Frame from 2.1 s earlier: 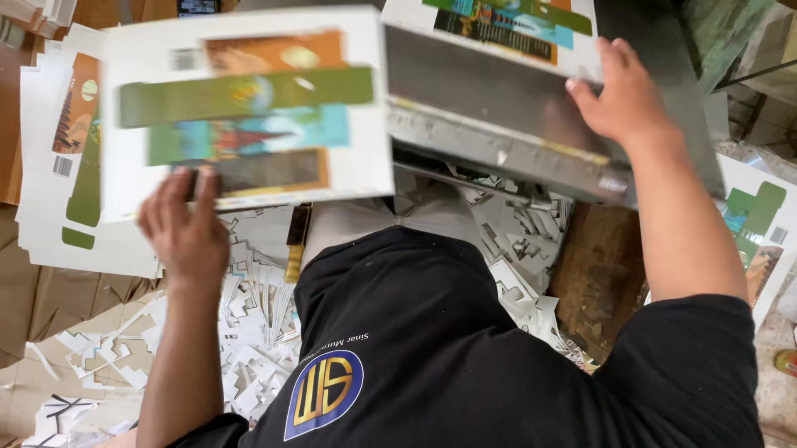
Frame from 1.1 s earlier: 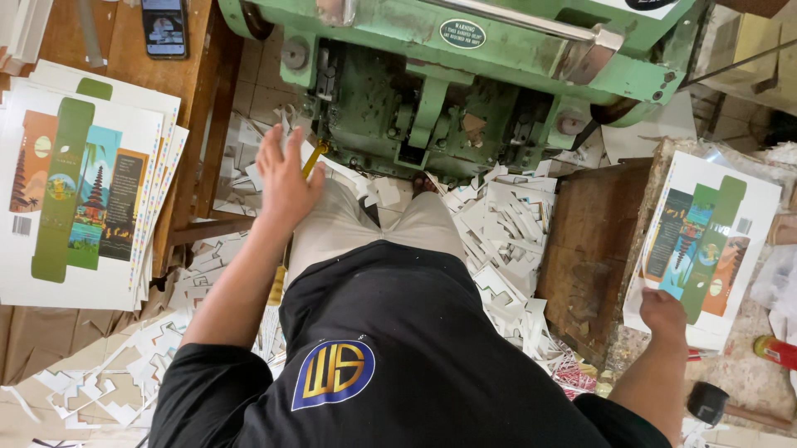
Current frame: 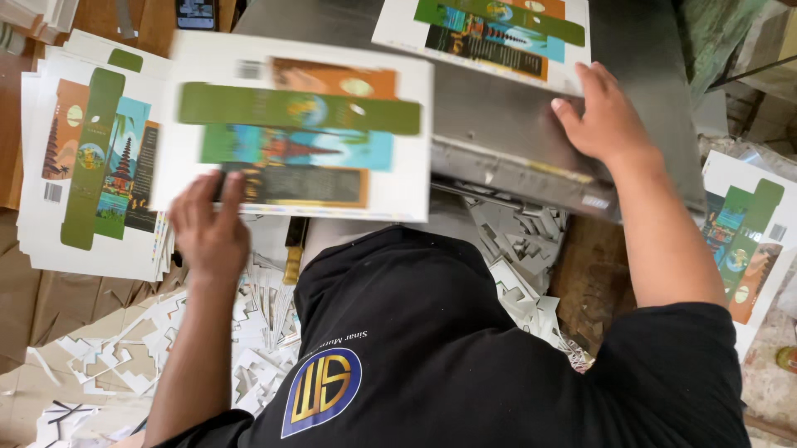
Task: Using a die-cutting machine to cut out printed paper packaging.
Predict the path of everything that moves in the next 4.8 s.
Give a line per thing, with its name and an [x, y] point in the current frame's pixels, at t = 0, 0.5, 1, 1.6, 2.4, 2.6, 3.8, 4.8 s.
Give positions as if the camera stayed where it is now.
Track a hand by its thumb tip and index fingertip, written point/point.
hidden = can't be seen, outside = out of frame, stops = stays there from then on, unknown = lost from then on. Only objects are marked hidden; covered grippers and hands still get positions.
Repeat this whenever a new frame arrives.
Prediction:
printed packaging sheet: [294, 127] [92, 173] [93, 172] [93, 172] hidden hidden hidden hidden
printed packaging sheet: [488, 22] hidden hidden [487, 33] [86, 123] [103, 169] [103, 164] hidden
printed packaging sheet: [740, 246] [729, 259] [728, 256] [680, 95] hidden hidden [457, 47] [88, 171]
printed packaging sheet: hidden hidden hidden [737, 257] [737, 257] [737, 257] [614, 83] hidden
left hand: [227, 213]/[239, 182] [171, 222]/[134, 212] [323, 153]/[299, 114] [461, 115]/[456, 57] [113, 220]/[114, 202] [163, 221]/[132, 210] [453, 138]/[447, 85] [181, 213]/[136, 208]
right hand: [562, 111]/[580, 75] [667, 250]/[692, 273] [666, 306]/[659, 306] [693, 238]/[703, 215] [637, 132]/[663, 108] [671, 216]/[697, 222] [649, 218]/[663, 193] [662, 252]/[684, 274]

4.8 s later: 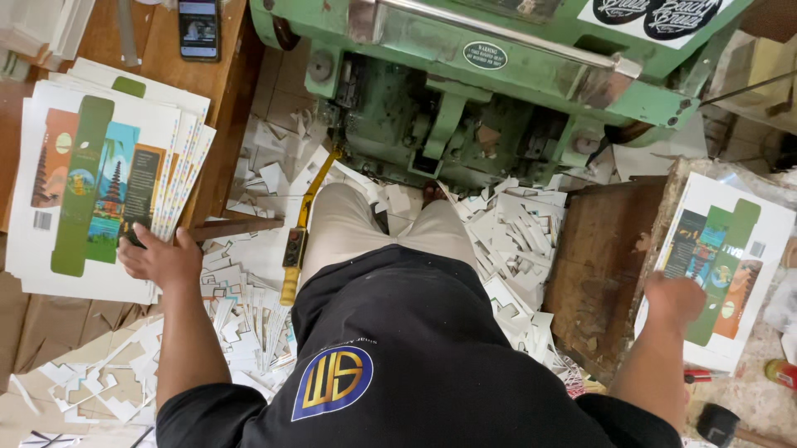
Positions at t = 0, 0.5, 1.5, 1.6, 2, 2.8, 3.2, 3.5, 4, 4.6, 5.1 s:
printed packaging sheet: hidden hidden [411, 172] [368, 159] [112, 149] [109, 184] [109, 184] [109, 184] hidden hidden hidden
printed packaging sheet: [715, 271] [715, 272] [470, 77] [475, 52] hidden hidden [487, 48] [439, 172] [98, 124] [100, 191] [100, 191]
printed packaging sheet: hidden hidden [727, 241] [727, 241] [727, 241] [723, 268] [737, 154] [487, 102] hidden hidden hidden
printed packaging sheet: hidden hidden hidden hidden hidden hidden [713, 269] [713, 269] [713, 269] [712, 272] [758, 253]
left hand: [182, 232]/[136, 227] [351, 176]/[331, 136] [343, 238]/[356, 214] [285, 241]/[305, 212] [131, 247]/[122, 216] [367, 164]/[359, 128] [452, 129]/[447, 89] [406, 243]/[406, 197] [122, 244]/[113, 204] [270, 186]/[225, 155] [442, 149]/[441, 109]
right hand: [654, 266]/[677, 287] [649, 313]/[654, 320] [542, 152]/[544, 137] [549, 128]/[551, 102] [649, 140]/[680, 121] [679, 317]/[672, 320] [722, 290]/[732, 269] [548, 183]/[549, 168] [615, 124]/[639, 95] [640, 311]/[651, 322] [737, 330]/[719, 334]

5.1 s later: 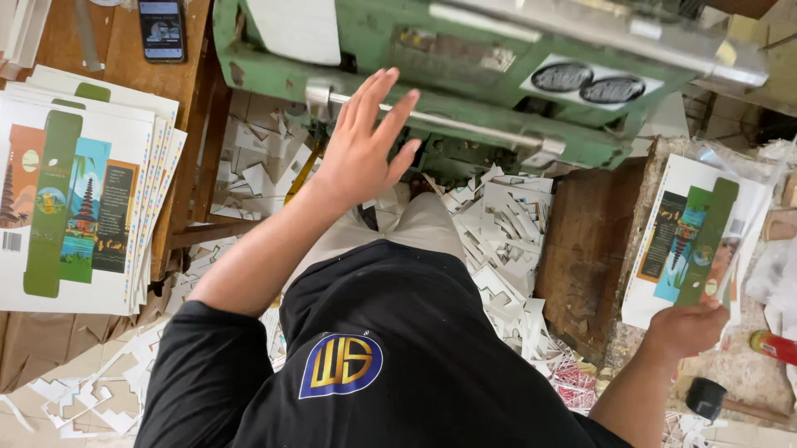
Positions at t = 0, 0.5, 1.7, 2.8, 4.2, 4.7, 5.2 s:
printed packaging sheet: hidden [418, 154] [66, 198] [66, 198] hidden hidden hidden
printed packaging sheet: [737, 230] [458, 91] hidden [369, 171] [73, 194] stops
printed packaging sheet: [685, 244] [685, 244] [693, 245] [442, 64] hidden [409, 99] [135, 127]
printed packaging sheet: hidden hidden hidden [696, 237] [738, 227] [477, 101] [488, 14]
left hand: [417, 143]/[413, 102] [394, 230]/[388, 177] [245, 185]/[195, 156] [302, 231]/[319, 209] [415, 154]/[408, 109] [413, 210]/[404, 153] [118, 229]/[114, 199]
right hand: [719, 307]/[702, 312] [530, 171]/[532, 152] [632, 292]/[640, 302] [515, 142]/[517, 119] [708, 305]/[701, 308] [556, 182]/[558, 168] [571, 93]/[590, 61]

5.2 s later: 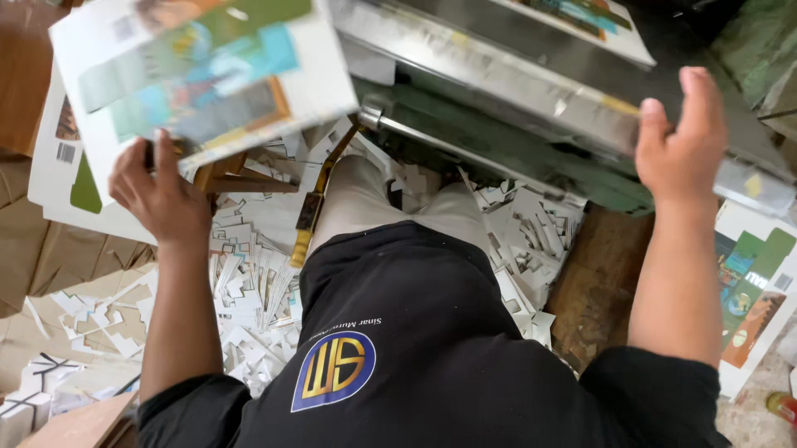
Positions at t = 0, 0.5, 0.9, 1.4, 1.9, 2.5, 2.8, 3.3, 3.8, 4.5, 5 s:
printed packaging sheet: [205, 77] [111, 130] [125, 129] [125, 129] [125, 129] hidden hidden hidden hidden hidden hidden
printed packaging sheet: [579, 15] [569, 20] [560, 24] [547, 31] [416, 164] [111, 138] [118, 130] [118, 130] [118, 130] hidden hidden
printed packaging sheet: [750, 289] [730, 297] [735, 294] outside [517, 65] hidden hidden hidden [467, 95] [114, 109] [110, 125]
printed packaging sheet: hidden hidden hidden [749, 279] [749, 279] [749, 299] [733, 297] [783, 288] [561, 98] hidden hidden
left hand: [169, 174]/[170, 145] [221, 184]/[176, 164] [386, 158]/[376, 114] [525, 101]/[533, 45] [344, 217]/[360, 197] [192, 195]/[145, 185] [283, 162]/[239, 127] [474, 154]/[482, 102] [455, 203]/[460, 141] [136, 196]/[127, 166] [326, 156]/[300, 120]
right hand: [653, 115]/[682, 84] [642, 315]/[658, 354] [675, 332]/[673, 338] [756, 312]/[775, 292] [575, 154]/[579, 132] [686, 265]/[693, 285] [643, 329]/[653, 354] [734, 353]/[714, 358] [612, 206]/[621, 187] [678, 180]/[711, 168] [654, 327]/[661, 335]

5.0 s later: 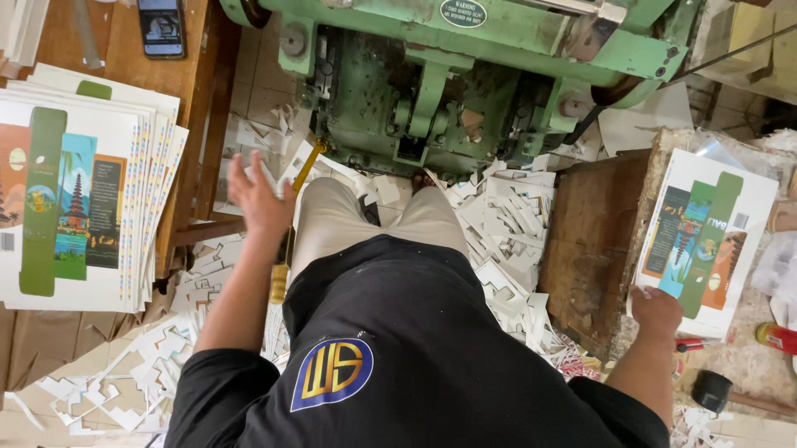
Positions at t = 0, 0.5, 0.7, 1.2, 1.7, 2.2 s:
printed packaging sheet: hidden hidden [452, 27] [333, 161] [60, 204] [59, 204]
printed packaging sheet: [702, 241] [758, 222] [682, 110] [443, 46] hidden hidden
left hand: [285, 186]/[253, 157] [443, 134]/[445, 96] [445, 102]/[435, 57] [281, 232]/[299, 209] [133, 247]/[102, 243] [281, 182]/[244, 149]
right hand: [633, 286]/[642, 293] [729, 297]/[715, 296] [688, 248]/[697, 228] [523, 128]/[527, 102] [621, 180]/[651, 172] [638, 292]/[635, 299]

